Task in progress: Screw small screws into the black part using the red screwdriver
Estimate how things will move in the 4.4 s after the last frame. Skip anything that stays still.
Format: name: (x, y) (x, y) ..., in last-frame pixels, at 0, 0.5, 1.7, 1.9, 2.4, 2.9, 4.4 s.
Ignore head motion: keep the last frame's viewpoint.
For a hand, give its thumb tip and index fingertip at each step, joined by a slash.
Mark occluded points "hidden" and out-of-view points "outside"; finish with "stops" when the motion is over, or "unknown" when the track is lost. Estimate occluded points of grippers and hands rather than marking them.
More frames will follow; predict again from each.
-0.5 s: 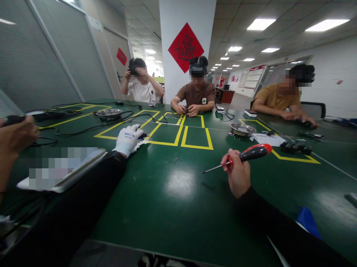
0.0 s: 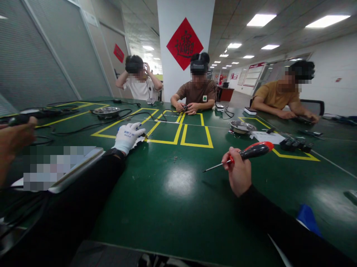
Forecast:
red and black screwdriver: (245, 154) (244, 153) (244, 154) (244, 153) (243, 154) (244, 154) (236, 158)
small black part: (141, 135) (141, 135) (132, 127) (134, 124) (139, 133) (141, 134) (203, 162)
left hand: (143, 138)/(145, 132) (142, 138)/(146, 132) (127, 120)/(140, 128) (136, 123)/(140, 129) (140, 137)/(138, 132) (145, 129)/(141, 131) (209, 170)/(206, 161)

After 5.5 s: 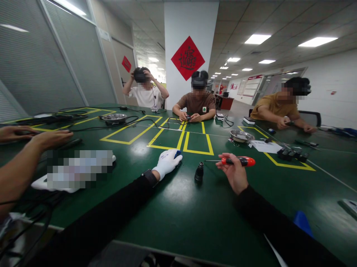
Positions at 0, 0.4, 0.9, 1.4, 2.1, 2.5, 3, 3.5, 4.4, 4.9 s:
red and black screwdriver: (233, 161) (228, 162) (217, 162) (214, 162) (212, 162) (214, 162) (214, 162) (211, 163) (216, 160) (221, 159)
right hand: (232, 154)/(225, 155) (225, 156)/(224, 158) (217, 160)/(218, 158) (216, 161)/(216, 159) (215, 162)/(214, 159) (217, 161)/(216, 158) (218, 160)/(216, 159) (213, 163)/(213, 160) (219, 159)/(219, 157) (225, 157)/(225, 156)

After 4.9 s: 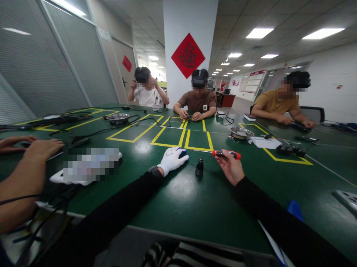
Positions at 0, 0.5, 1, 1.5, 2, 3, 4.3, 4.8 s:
red and black screwdriver: (220, 154) (222, 153) (218, 157) (212, 170) (209, 171) stops
left hand: (186, 156)/(184, 150) (194, 159)/(192, 147) (182, 144)/(186, 149) (202, 167)/(203, 169) (202, 169)/(204, 169) (199, 161)/(197, 159) (205, 173)/(204, 158) (203, 171)/(203, 150)
right hand: (223, 151)/(223, 151) (227, 151)/(227, 152) (214, 162)/(213, 158) (215, 175)/(205, 173) (214, 163)/(208, 159) (213, 161)/(211, 161) (206, 167)/(206, 169) (224, 157)/(215, 155)

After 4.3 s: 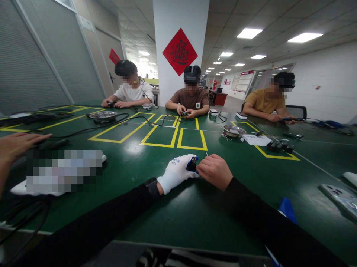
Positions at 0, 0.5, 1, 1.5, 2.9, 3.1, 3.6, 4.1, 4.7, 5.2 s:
red and black screwdriver: (208, 159) (208, 159) (202, 179) (234, 153) (227, 158) (233, 157) (227, 154) (223, 153) (222, 148) (221, 146)
left hand: (198, 174)/(197, 158) (196, 172)/(196, 149) (196, 166)/(198, 153) (197, 171)/(199, 153) (198, 172)/(199, 160) (198, 171)/(200, 160) (198, 171)/(199, 163) stops
right hand: (199, 168)/(199, 170) (218, 156)/(208, 154) (208, 170)/(199, 172) (219, 156)/(217, 154) (211, 163)/(210, 159) (212, 153)/(217, 158) (208, 154)/(214, 154) (206, 156)/(207, 156) (214, 151)/(212, 143) (213, 152)/(212, 141)

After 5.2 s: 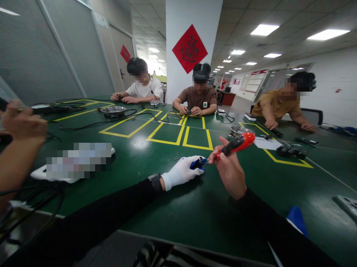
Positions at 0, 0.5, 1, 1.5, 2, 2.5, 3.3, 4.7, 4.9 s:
red and black screwdriver: (230, 148) (230, 152) (230, 149) (230, 150) (228, 151) (234, 165) (233, 167) (234, 155) (236, 154)
right hand: (221, 152)/(221, 141) (221, 156)/(219, 152) (219, 157)/(220, 144) (218, 159)/(216, 151) (216, 161)/(214, 152) (213, 166)/(214, 164) (212, 167)/(214, 165) (219, 159)/(216, 156) (219, 159)/(216, 157)

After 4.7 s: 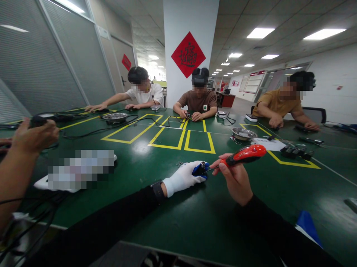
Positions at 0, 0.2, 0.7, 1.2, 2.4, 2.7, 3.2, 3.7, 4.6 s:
red and black screwdriver: (237, 159) (239, 158) (234, 150) (234, 156) (231, 155) (234, 156) (236, 157) (235, 156) (250, 158)
left hand: (205, 179)/(207, 166) (207, 178)/(208, 168) (206, 176)/(208, 167) (206, 177)/(208, 167) (206, 179)/(207, 169) (207, 178)/(207, 170) (207, 179)/(207, 170) (207, 176)/(206, 173) (207, 178)/(207, 159)
right hand: (222, 164)/(218, 160) (222, 164)/(219, 161) (228, 155)/(225, 151) (220, 163)/(219, 156) (219, 164)/(217, 156) (222, 163)/(219, 155) (221, 164)/(218, 162) (225, 157)/(225, 149) (249, 149)/(245, 158)

